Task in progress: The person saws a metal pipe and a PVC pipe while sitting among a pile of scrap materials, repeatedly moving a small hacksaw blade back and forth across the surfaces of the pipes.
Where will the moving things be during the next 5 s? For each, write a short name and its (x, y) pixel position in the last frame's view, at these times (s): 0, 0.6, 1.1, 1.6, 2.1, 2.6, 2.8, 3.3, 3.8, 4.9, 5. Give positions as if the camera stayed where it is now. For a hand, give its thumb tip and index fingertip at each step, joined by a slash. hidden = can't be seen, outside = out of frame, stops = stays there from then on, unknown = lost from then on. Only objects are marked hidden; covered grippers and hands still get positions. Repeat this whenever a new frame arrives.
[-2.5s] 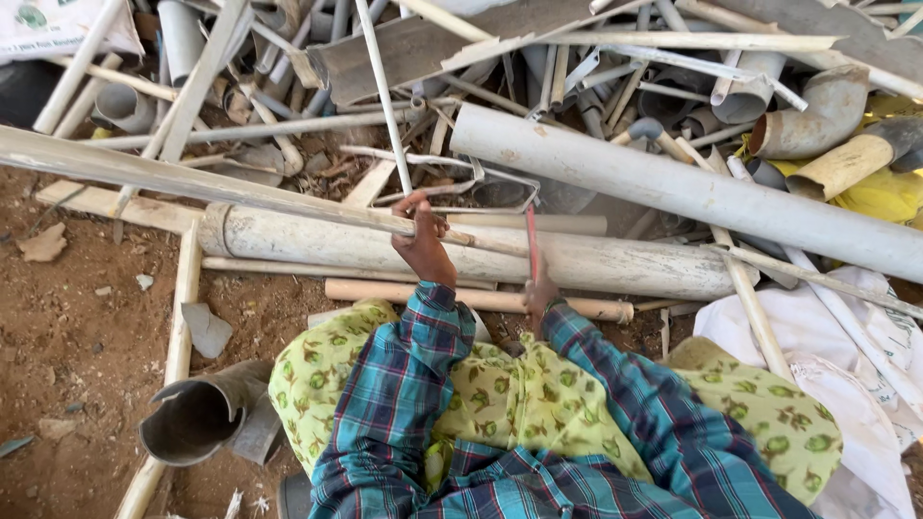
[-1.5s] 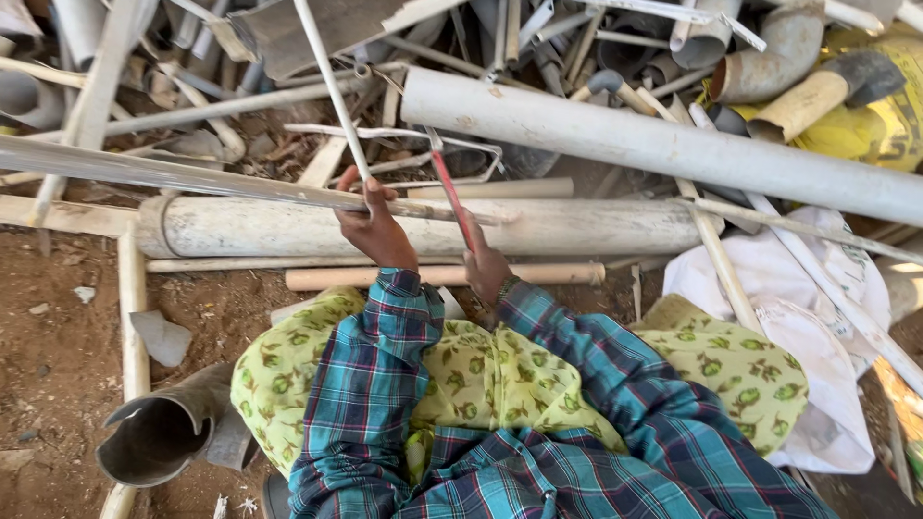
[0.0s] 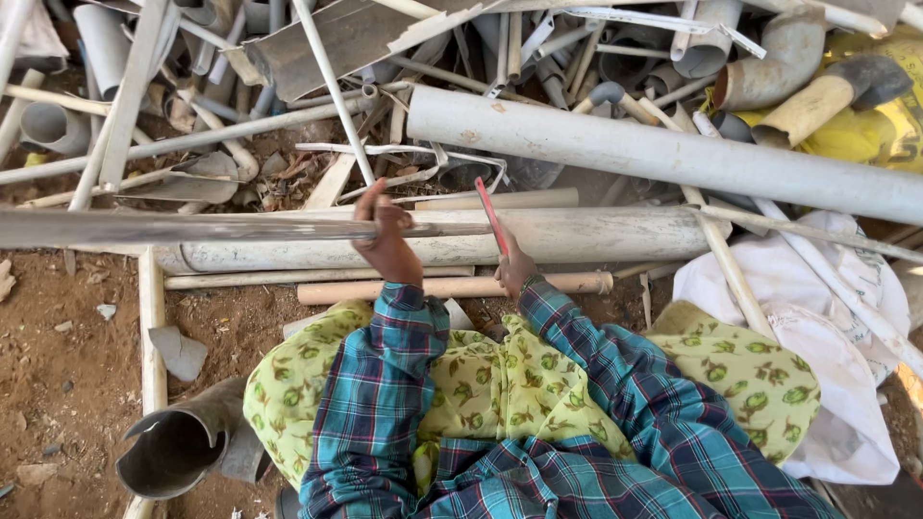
long thin gray pipe: (248, 228) (272, 235) (280, 240) (279, 249) (286, 268) (297, 262) (286, 266) (290, 267) (289, 262) (281, 246) (274, 245)
small red hacksaw blade: (492, 218) (460, 205) (485, 207) (481, 209) (481, 205) (487, 197) (461, 191) (483, 215) (480, 205) (483, 198) (486, 200)
left hand: (382, 193)/(382, 181) (370, 202)/(377, 192) (361, 202)/(367, 194) (364, 208)/(369, 199) (375, 222)/(382, 213) (373, 224)/(378, 215) (369, 224)/(372, 214) (357, 220)/(360, 212) (351, 216)/(349, 211) (365, 216)/(349, 204) (361, 211)/(348, 202)
right hand: (494, 259)/(496, 217) (487, 249)/(493, 223) (487, 250)/(491, 226) (495, 243)/(495, 226) (492, 236)/(498, 235) (493, 229)/(497, 229) (489, 236)/(494, 232) (501, 243)/(509, 239) (492, 237)/(495, 229) stops

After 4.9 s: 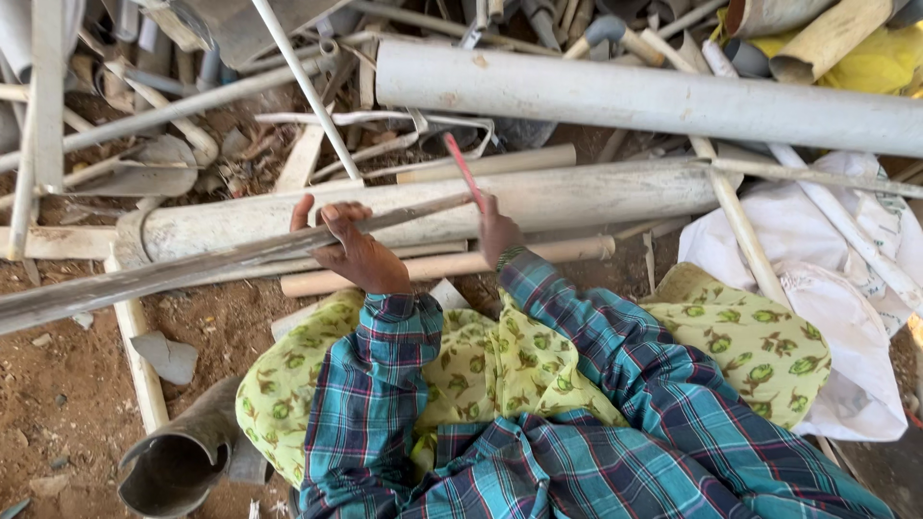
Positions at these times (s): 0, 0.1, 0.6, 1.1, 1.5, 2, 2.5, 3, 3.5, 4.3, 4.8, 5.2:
long thin gray pipe: (242, 257) (234, 255) (194, 266) (211, 244) (200, 251) (202, 250) (232, 249) (240, 251) (245, 260) (252, 234) (260, 231) (263, 232)
small red hacksaw blade: (464, 172) (467, 173) (429, 187) (428, 192) (429, 190) (448, 190) (475, 194) (478, 192) (457, 192) (465, 187) (436, 183) (446, 185)
left hand: (327, 214)/(311, 201) (323, 209)/(310, 199) (350, 202)/(353, 195) (353, 200)/(369, 197) (363, 202)/(381, 202) (361, 198)/(378, 198) (349, 199)/(368, 201) (332, 201)/(351, 200) (319, 206)/(338, 205) (340, 194)/(362, 199) (348, 193)/(369, 198) (344, 194)/(362, 198)
right hand: (473, 215)/(484, 195) (475, 213)/(482, 202) (461, 222)/(465, 216) (468, 227)/(472, 220) (470, 226)/(472, 220) (474, 230)/(481, 216) (476, 228)/(484, 217) (470, 227)/(477, 221) (467, 229)/(472, 219) (470, 221)/(483, 209) (460, 219)/(463, 214) (463, 220)/(463, 214)

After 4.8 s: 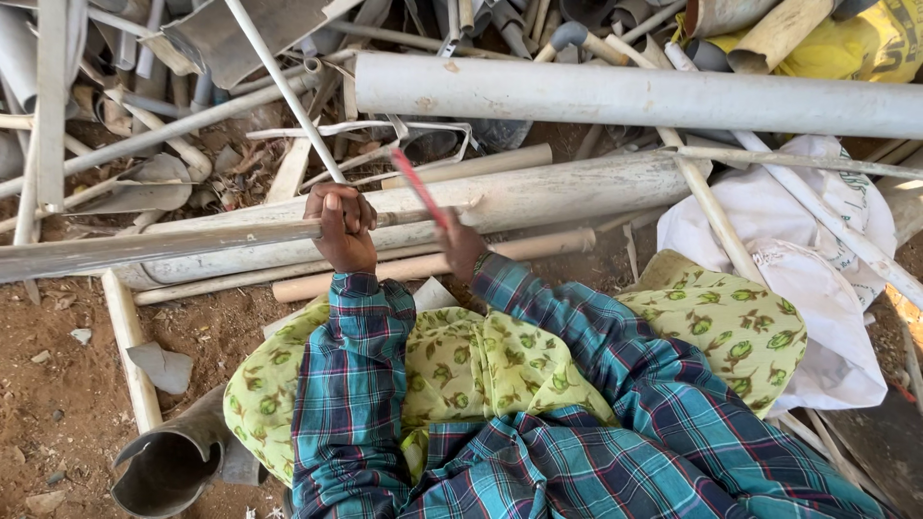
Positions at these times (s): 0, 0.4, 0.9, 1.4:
long thin gray pipe: (241, 236) (244, 238) (238, 253) (238, 255)
left hand: (327, 196)/(349, 200) (323, 197)/(342, 200) (304, 206)/(320, 206) (303, 205)/(318, 205)

